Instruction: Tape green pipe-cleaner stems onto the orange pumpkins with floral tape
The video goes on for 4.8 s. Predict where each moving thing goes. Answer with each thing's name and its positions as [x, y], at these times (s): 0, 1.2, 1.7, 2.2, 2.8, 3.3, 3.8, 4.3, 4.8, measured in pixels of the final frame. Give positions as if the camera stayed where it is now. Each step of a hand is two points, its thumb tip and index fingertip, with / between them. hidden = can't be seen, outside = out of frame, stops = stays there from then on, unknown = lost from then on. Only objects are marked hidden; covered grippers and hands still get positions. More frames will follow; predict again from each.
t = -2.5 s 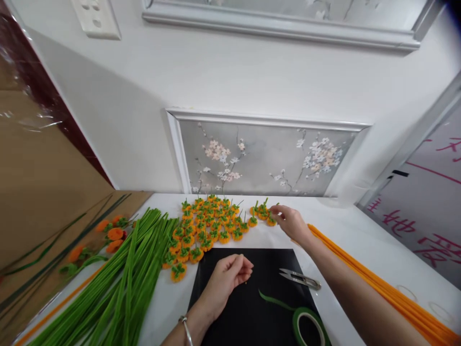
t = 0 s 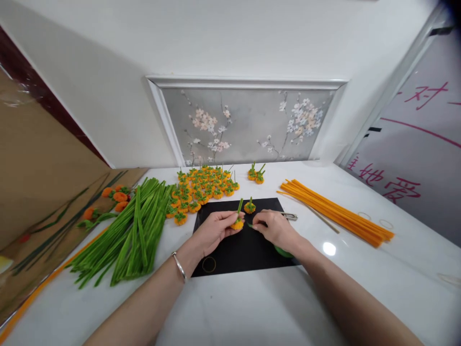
orange pumpkin with green stem: [237, 223] [248, 228] [250, 228] [250, 231] [248, 231] [248, 230] [249, 228] [246, 235] [245, 233]
left hand: [241, 215]/[244, 216] [252, 229]/[251, 221] [252, 227]/[250, 225] [249, 226]/[250, 228] [249, 228]/[248, 226] [246, 227]/[251, 227] [247, 222]/[252, 224] [249, 228]/[252, 229] [246, 221]/[242, 229]

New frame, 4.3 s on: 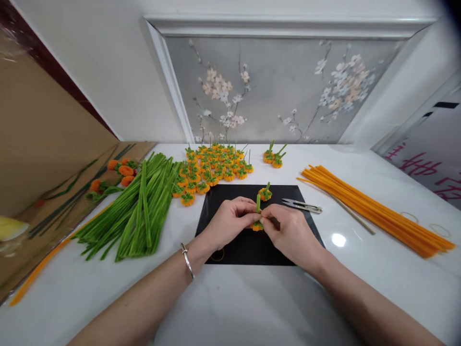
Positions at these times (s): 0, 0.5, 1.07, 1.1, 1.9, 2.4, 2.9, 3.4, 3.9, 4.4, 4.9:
orange pumpkin with green stem: [257, 224] [257, 222] [256, 217] [256, 217] [259, 212] [261, 215] [256, 216] [258, 224] [259, 228] [260, 231] [257, 238]
left hand: [262, 217]/[265, 217] [258, 209]/[253, 218] [260, 212]/[258, 222] [260, 212]/[259, 221] [266, 221]/[264, 208] [273, 231]/[269, 200] [268, 226]/[266, 212] [259, 216]/[262, 226] [261, 220]/[267, 232] [261, 223]/[266, 235] [267, 231]/[259, 236]
right hand: [265, 219]/[263, 224] [262, 216]/[262, 225] [265, 220]/[265, 232] [265, 220]/[264, 231] [268, 211]/[269, 219] [269, 213]/[269, 218] [266, 215]/[270, 222] [267, 219]/[264, 220] [265, 222]/[266, 232] [263, 214]/[276, 227] [264, 214]/[276, 230]

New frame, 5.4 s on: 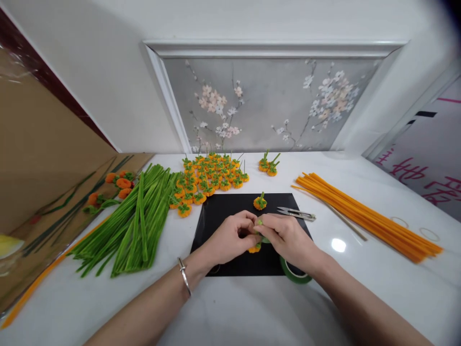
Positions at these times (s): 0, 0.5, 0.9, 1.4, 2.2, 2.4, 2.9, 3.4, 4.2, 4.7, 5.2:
orange pumpkin with green stem: [254, 246] [250, 244] [251, 247] [248, 236] [255, 245] [254, 242] [253, 235] [258, 243] [248, 233] stops
left hand: [262, 237]/[265, 242] [260, 238]/[251, 239] [263, 241]/[251, 242] [262, 232]/[254, 239] [264, 242]/[253, 241] [264, 232]/[254, 232] [256, 225]/[258, 232] [259, 232]/[256, 246] [257, 221]/[250, 231] [254, 222]/[246, 234] [256, 226]/[247, 232]
right hand: [257, 226]/[268, 242] [262, 233]/[257, 231] [259, 225]/[268, 239] [259, 221]/[263, 229] [261, 222]/[259, 225] [262, 220]/[263, 216] [259, 223]/[259, 219] [263, 216]/[273, 231] [256, 222]/[263, 232] [257, 222]/[264, 231] [260, 217]/[262, 220]

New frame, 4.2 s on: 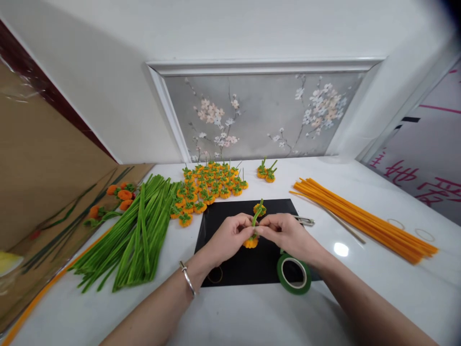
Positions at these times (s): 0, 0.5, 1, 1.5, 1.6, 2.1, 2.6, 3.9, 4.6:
orange pumpkin with green stem: [251, 240] [248, 239] [249, 240] [252, 247] [252, 246] [245, 241] [247, 235] [250, 235] [243, 225]
left hand: [259, 228]/[252, 238] [255, 229]/[248, 241] [258, 232]/[249, 239] [261, 240]/[257, 244] [260, 238]/[251, 241] [259, 235]/[242, 235] [256, 219]/[251, 230] [257, 230]/[259, 226] [249, 226]/[248, 231]
right hand: [258, 228]/[264, 239] [258, 229]/[265, 238] [261, 223]/[263, 227] [256, 224]/[257, 234] [255, 222]/[254, 224] [252, 233]/[257, 241] [254, 223]/[264, 236] [257, 224]/[260, 233] [257, 226]/[258, 234]

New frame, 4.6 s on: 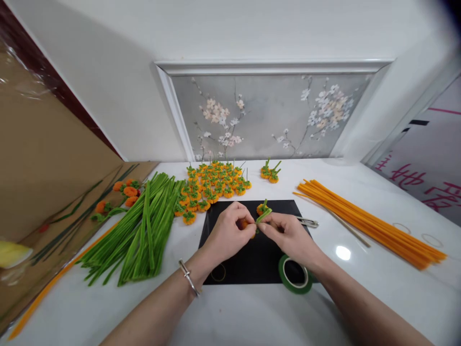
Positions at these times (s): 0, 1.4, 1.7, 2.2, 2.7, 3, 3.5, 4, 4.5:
orange pumpkin with green stem: [247, 224] [256, 224] [255, 235] [256, 240] [260, 245] [263, 255] [259, 243] [255, 241] [257, 245]
left hand: [252, 225]/[252, 230] [269, 234]/[262, 220] [259, 217]/[267, 231] [269, 238]/[265, 238] [261, 228]/[267, 236] [269, 246]/[266, 245] [267, 236]/[268, 241] [264, 234]/[259, 238] [266, 238]/[271, 240]
right hand: [260, 225]/[262, 233] [266, 216]/[266, 226] [264, 223]/[265, 234] [263, 223]/[268, 234] [265, 224]/[269, 237] [262, 232]/[263, 242] [263, 225]/[272, 237] [264, 225]/[270, 236] [263, 228]/[265, 240]

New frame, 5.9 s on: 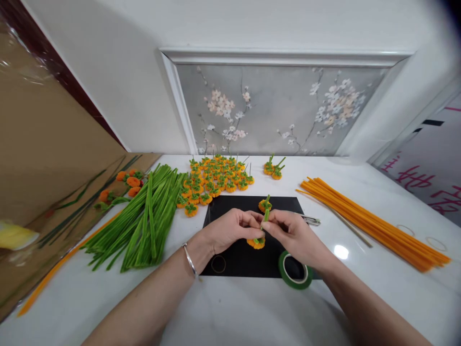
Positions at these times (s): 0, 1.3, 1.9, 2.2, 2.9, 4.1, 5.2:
orange pumpkin with green stem: [256, 240] [248, 232] [233, 212] [223, 209] [246, 226] [252, 241] [255, 242]
green floral tape roll: [295, 269] [295, 269] [287, 261] [306, 256] [311, 264] stops
left hand: [267, 238]/[262, 239] [263, 226]/[263, 227] [245, 201]/[243, 201] [237, 201]/[234, 204] [259, 217]/[261, 223] [268, 238]/[264, 236] [265, 235]/[270, 239]
right hand: [264, 224]/[272, 236] [277, 222]/[279, 230] [286, 252]/[277, 237] [307, 245]/[302, 247] [281, 218]/[274, 203] [268, 221]/[264, 230] [271, 222]/[267, 233]

